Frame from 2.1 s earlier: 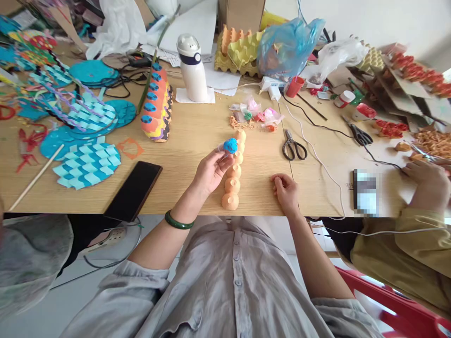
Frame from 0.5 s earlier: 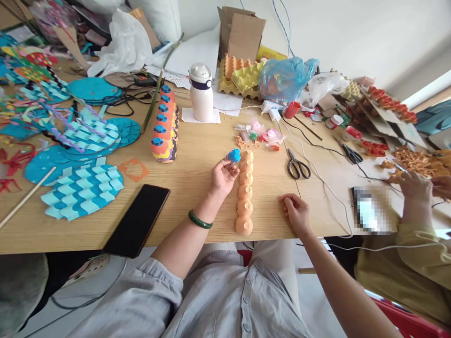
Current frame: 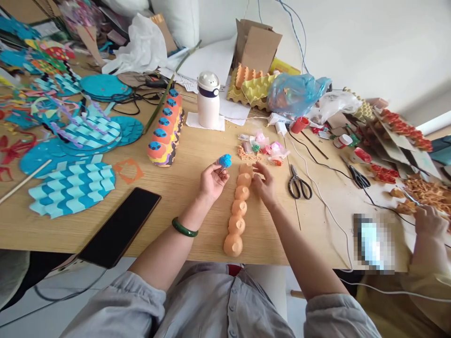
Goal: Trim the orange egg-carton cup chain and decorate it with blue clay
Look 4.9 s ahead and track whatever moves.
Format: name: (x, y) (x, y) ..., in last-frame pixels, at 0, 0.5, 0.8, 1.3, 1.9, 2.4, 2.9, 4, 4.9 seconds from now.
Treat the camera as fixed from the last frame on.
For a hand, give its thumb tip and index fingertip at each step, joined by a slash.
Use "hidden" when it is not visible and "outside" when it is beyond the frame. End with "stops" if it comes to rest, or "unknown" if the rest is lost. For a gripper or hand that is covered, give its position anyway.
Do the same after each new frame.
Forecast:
blue clay in a small clear plastic bag: (225, 161) (229, 161) (230, 160) (229, 161) (230, 162) (231, 161) (225, 160) (263, 237) (265, 247)
left hand: (221, 166)/(219, 164) (225, 166)/(224, 163) (226, 165)/(225, 161) (226, 165)/(225, 162) (226, 165)/(225, 163) (227, 166)/(226, 163) (220, 166)/(220, 162) (262, 240)/(261, 245) (270, 258)/(263, 268)
right hand: (254, 174)/(254, 164) (257, 159)/(253, 156) (248, 160)/(242, 155) (254, 160)/(248, 159) (254, 158)/(253, 158) (264, 157)/(260, 158) (236, 176)/(241, 160) (265, 243)/(264, 232) (268, 249)/(267, 242)

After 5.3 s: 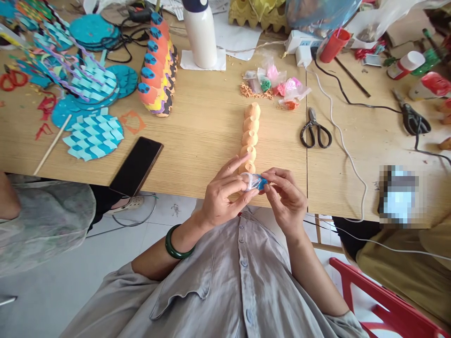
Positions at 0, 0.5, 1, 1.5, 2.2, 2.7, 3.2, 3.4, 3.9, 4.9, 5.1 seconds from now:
left hand: (259, 194)/(254, 202) (255, 191)/(249, 200) (254, 186)/(253, 191) (252, 181)/(252, 187) (258, 182)/(261, 185) (260, 186)/(263, 196) (260, 188)/(262, 197) (260, 189)/(259, 198) (259, 188)/(257, 197) (245, 175)/(250, 181) (246, 173)/(251, 180)
right hand: (266, 188)/(262, 176) (264, 189)/(263, 184) (261, 191)/(255, 179) (259, 191)/(263, 172) (265, 181)/(265, 176) (265, 177)/(266, 175) (266, 178)/(266, 170) (264, 178)/(263, 177) (265, 179)/(266, 172) (268, 185)/(259, 171) (276, 181)/(271, 164)

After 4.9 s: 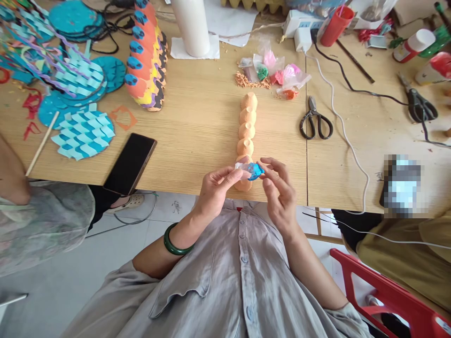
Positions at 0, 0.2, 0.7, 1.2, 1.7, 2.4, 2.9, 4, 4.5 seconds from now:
blue clay in a small clear plastic bag: (253, 171) (254, 171) (255, 174) (255, 175) (257, 174) (249, 173) (254, 176) (254, 181) (253, 186)
left hand: (241, 169)/(247, 176) (242, 168)/(248, 175) (244, 172)/(251, 179) (249, 173)/(256, 178) (252, 179)/(257, 186) (254, 181)/(253, 192) (254, 184)/(252, 194) (249, 185)/(251, 198) (251, 184)/(253, 194)
right hand: (265, 180)/(256, 165) (274, 174)/(268, 156) (269, 172)/(266, 172) (261, 179)/(259, 176) (272, 176)/(268, 166) (269, 186)/(254, 168) (279, 183)/(275, 156) (260, 185)/(257, 171) (260, 188)/(255, 181)

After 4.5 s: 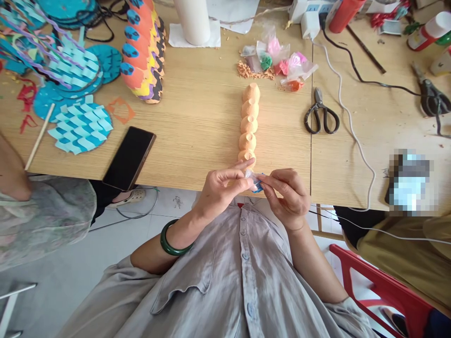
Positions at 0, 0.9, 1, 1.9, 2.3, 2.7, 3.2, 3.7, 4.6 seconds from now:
blue clay in a small clear plastic bag: (255, 182) (256, 183) (256, 184) (256, 165) (256, 165) (256, 166) (248, 153) (243, 154) (253, 162)
left hand: (254, 180)/(256, 190) (251, 182)/(254, 193) (251, 182)/(255, 193) (248, 165)/(254, 154) (250, 171)/(253, 166) (250, 169)/(254, 166) (237, 154)/(241, 157) (234, 158)/(236, 161) (244, 166)/(251, 165)
right hand: (263, 184)/(258, 176) (261, 191)/(253, 184) (263, 190)/(257, 185) (257, 183)/(264, 164) (261, 173)/(268, 163) (264, 173)/(269, 162) (271, 177)/(280, 162) (260, 177)/(268, 159) (260, 168)/(267, 146)

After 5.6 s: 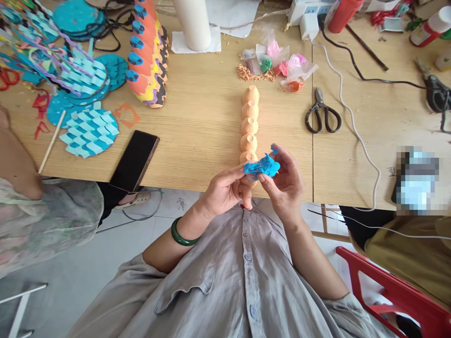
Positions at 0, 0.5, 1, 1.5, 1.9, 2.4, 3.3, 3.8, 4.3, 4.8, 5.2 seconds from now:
blue clay in a small clear plastic bag: (262, 167) (262, 164) (262, 174) (262, 166) (260, 169) (255, 179) (250, 190) (254, 181) (254, 169) (258, 172) (257, 172)
left hand: (248, 164)/(252, 179) (250, 163)/(255, 167) (252, 169)/(259, 176) (254, 170)/(262, 166) (255, 178)/(268, 167) (254, 189)/(264, 175) (247, 205)/(259, 187) (253, 190)/(262, 182) (248, 173)/(257, 167) (251, 174)/(261, 168) (252, 175)/(262, 167)
right hand: (256, 176)/(272, 146) (272, 171)/(276, 147) (277, 170)/(271, 146) (272, 177)/(280, 151) (256, 179)/(265, 165) (265, 187)/(261, 178) (252, 200)/(261, 190) (261, 184)/(262, 178) (257, 178)/(260, 168) (263, 177)/(265, 170) (270, 183)/(266, 173)

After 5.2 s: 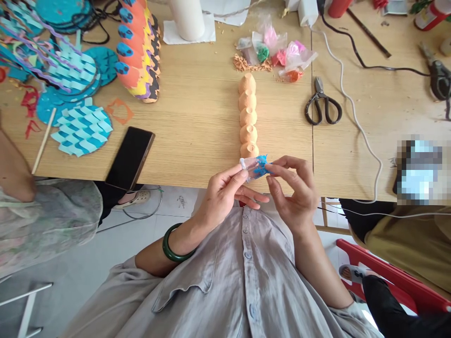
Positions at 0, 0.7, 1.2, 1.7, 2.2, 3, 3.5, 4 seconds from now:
blue clay in a small clear plastic bag: (256, 166) (261, 171) (263, 169) (265, 168) (256, 170) (255, 166) (252, 172) (246, 170)
left hand: (251, 169)/(261, 161) (258, 177)/(265, 167) (259, 173)/(262, 174) (255, 171)/(260, 170) (253, 169)/(258, 166) (248, 168)/(253, 165) (244, 176)/(251, 167) (246, 171)/(252, 165)
right hand: (270, 177)/(265, 167) (267, 176)/(261, 171) (288, 168)/(283, 161) (284, 173)/(277, 161) (268, 171)/(263, 164) (284, 167)/(275, 157) (265, 182)/(259, 177) (260, 179)/(251, 165)

